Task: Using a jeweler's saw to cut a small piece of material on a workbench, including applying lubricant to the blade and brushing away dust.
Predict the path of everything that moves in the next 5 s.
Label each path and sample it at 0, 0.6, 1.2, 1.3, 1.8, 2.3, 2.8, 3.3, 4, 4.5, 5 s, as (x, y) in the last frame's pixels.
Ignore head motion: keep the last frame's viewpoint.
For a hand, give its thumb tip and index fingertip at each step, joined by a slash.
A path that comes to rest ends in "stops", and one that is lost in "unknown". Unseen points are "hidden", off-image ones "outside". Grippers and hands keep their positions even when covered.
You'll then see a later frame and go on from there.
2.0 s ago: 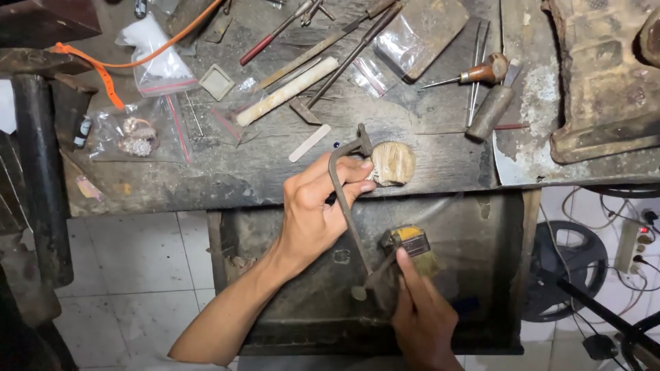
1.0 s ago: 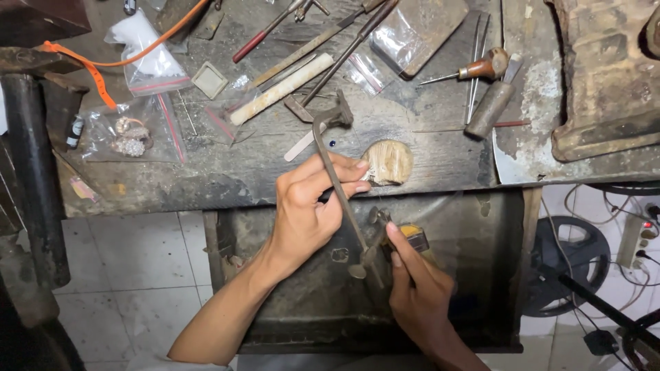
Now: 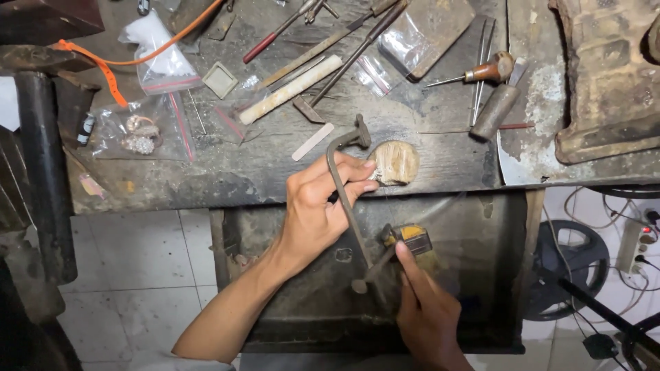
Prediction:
jeweler's saw: (356, 229) (346, 202) (351, 213) (343, 192) (356, 227) (358, 227) (367, 204) (420, 187) (355, 218) (357, 229) (365, 225)
right hand: (407, 272)/(401, 251) (399, 245)/(393, 222) (399, 256)/(397, 234) (396, 237)/(389, 214) (402, 264)/(400, 244) (405, 266)/(402, 244) (404, 247)/(400, 222) (409, 237)/(401, 211) (405, 257)/(401, 235) (408, 272)/(404, 251) (405, 265)/(401, 242)

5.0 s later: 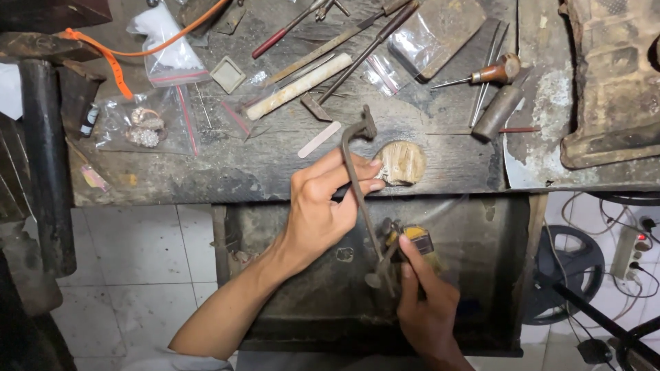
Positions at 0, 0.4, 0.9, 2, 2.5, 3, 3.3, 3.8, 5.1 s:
jeweler's saw: (368, 225) (358, 215) (368, 233) (421, 220) (475, 210) (501, 205) (516, 206) (501, 204) (457, 199)
silver ring: (381, 174) (381, 175) (379, 174) (380, 175) (375, 177) (370, 179) (353, 184) stops
white wax candle stick: (299, 87) (299, 87) (299, 87) (299, 87) (299, 87) (299, 87) (299, 87) (299, 87) (230, 48)
left hand: (379, 180)/(378, 168) (381, 181)/(378, 170) (382, 183)/(375, 171) (380, 178)/(378, 172) (370, 180)/(377, 169) (370, 183)/(374, 170) (358, 191)/(355, 175) (296, 169)/(293, 151) (227, 102)/(231, 78)
right hand: (408, 266)/(405, 243) (405, 255)/(403, 234) (412, 272)/(411, 251) (419, 273)/(414, 246) (442, 271)/(438, 235) (442, 276)/(450, 232) (449, 281)/(460, 235) (431, 282)/(454, 242) (414, 275)/(436, 239)

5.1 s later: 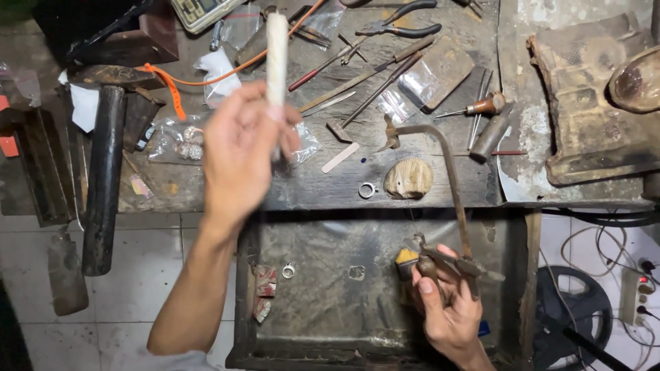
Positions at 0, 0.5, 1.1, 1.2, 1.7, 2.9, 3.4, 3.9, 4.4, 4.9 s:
jeweler's saw: (459, 211) (417, 227) (472, 215) (478, 212) (486, 213) (448, 192) (447, 194) (449, 200) (436, 204) (405, 217)
silver ring: (366, 190) (366, 190) (366, 190) (366, 190) (391, 181) (396, 179) stops
white wax candle stick: (276, 77) (361, 223) (271, 137) stops
left hand: (278, 111)/(282, 95) (355, 236)/(366, 231) (323, 171)/(319, 148) (373, 205)/(373, 169) (399, 190)/(398, 172) (391, 181)/(393, 178) (392, 182)/(389, 181) (391, 181)/(390, 180) (392, 182)/(392, 178) (388, 182)/(386, 187)
right hand: (423, 283)/(442, 249) (409, 288)/(422, 263) (440, 282)/(461, 259) (441, 278)/(461, 254) (446, 279)/(467, 252) (421, 251)/(417, 227) (421, 250)/(414, 230) (423, 261)/(418, 235) (421, 262)/(419, 243) (419, 256)/(418, 228)

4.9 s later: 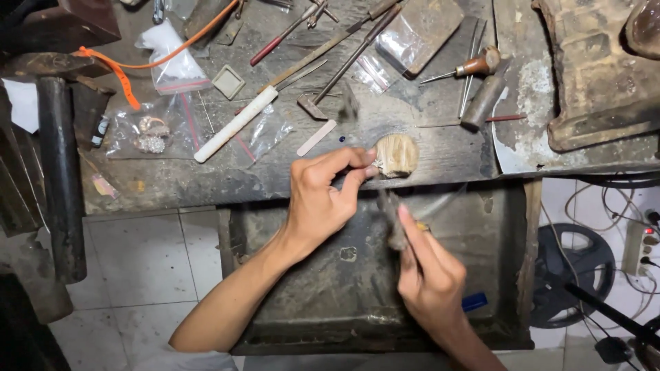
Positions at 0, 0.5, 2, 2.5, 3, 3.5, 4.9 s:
jeweler's saw: (390, 201) (364, 219) (356, 210) (347, 188) (359, 214) (351, 196) (360, 210)
left hand: (367, 165)/(365, 172) (375, 168)/(368, 157) stops
right hand: (406, 242)/(403, 213) (407, 262)/(406, 238) (402, 252)/(401, 229) (394, 229)/(391, 206) (407, 254)/(404, 237) (399, 234)/(397, 211) (418, 251)/(416, 231)

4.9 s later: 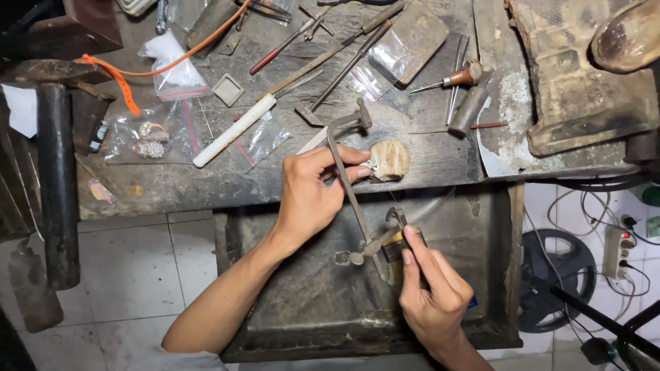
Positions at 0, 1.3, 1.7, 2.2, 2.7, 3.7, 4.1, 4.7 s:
jeweler's saw: (356, 211) (345, 282) (320, 270) (315, 264) (319, 264) (415, 270) (490, 284) (494, 303)
silver ring: (369, 164) (317, 176) stops
left hand: (368, 169)/(365, 158) (357, 314)/(366, 311) (341, 290)/(337, 306) (337, 284)/(333, 303) (341, 284)/(337, 298) (438, 260)/(431, 273) (481, 306)/(466, 311) (492, 313)/(478, 318)
right hand: (411, 250)/(410, 230) (355, 360)/(342, 361) (350, 305)/(354, 306) (336, 317)/(347, 313) (361, 301)/(359, 302) (454, 232)/(463, 254) (496, 290)/(502, 299) (482, 303)/(501, 323)

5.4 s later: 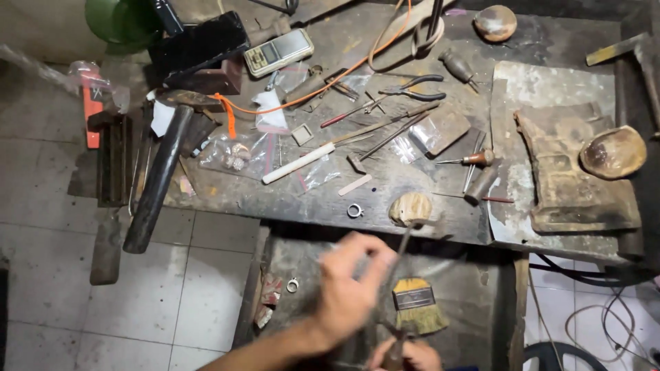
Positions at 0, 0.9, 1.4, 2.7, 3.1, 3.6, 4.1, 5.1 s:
jeweler's saw: (392, 289) (455, 278) (456, 281) (389, 303) (368, 300) (363, 297) (363, 298) (369, 300)
thin saw blade: hidden hidden hidden (357, 244) (375, 236) (369, 248) (367, 255) (409, 264)
left hand: (387, 252)/(387, 258) (132, 144)/(139, 143) (139, 142)/(136, 150) (351, 245)/(356, 239) (375, 238)/(374, 221) (366, 217)/(354, 194) (366, 238)/(369, 234) (345, 263)/(346, 248)
right hand: (371, 369)/(374, 367) (423, 335)/(421, 341) (427, 333)/(425, 338) outside (351, 370)/outside (372, 276)/(372, 283) (371, 276)/(369, 275) (411, 284)/(408, 285)

